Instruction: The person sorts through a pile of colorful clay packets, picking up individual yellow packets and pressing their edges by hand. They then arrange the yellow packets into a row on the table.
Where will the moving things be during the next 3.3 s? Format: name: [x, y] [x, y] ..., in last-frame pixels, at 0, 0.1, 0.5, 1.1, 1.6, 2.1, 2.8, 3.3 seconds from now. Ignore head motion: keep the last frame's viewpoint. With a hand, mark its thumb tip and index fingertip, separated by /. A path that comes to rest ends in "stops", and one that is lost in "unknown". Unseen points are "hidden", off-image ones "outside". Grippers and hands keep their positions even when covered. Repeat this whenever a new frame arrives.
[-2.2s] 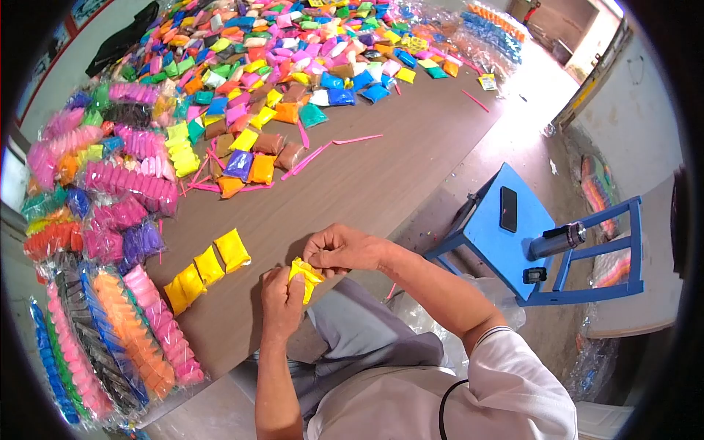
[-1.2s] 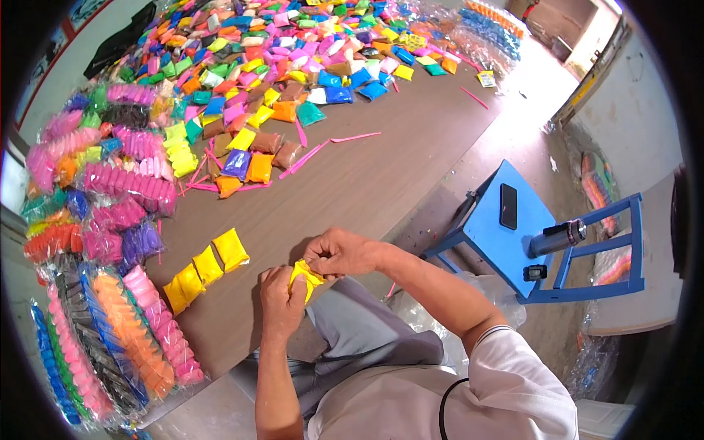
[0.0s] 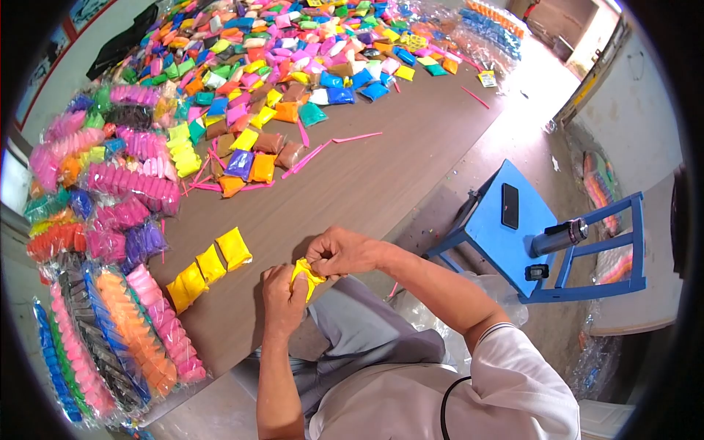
right hand: [315, 270]/[319, 273] [313, 270]/[317, 275] [309, 270]/[313, 275] [310, 269]/[312, 274] [317, 274]/[316, 276] [318, 271]/[319, 271] [313, 270]/[316, 275] [316, 263]/[314, 257]

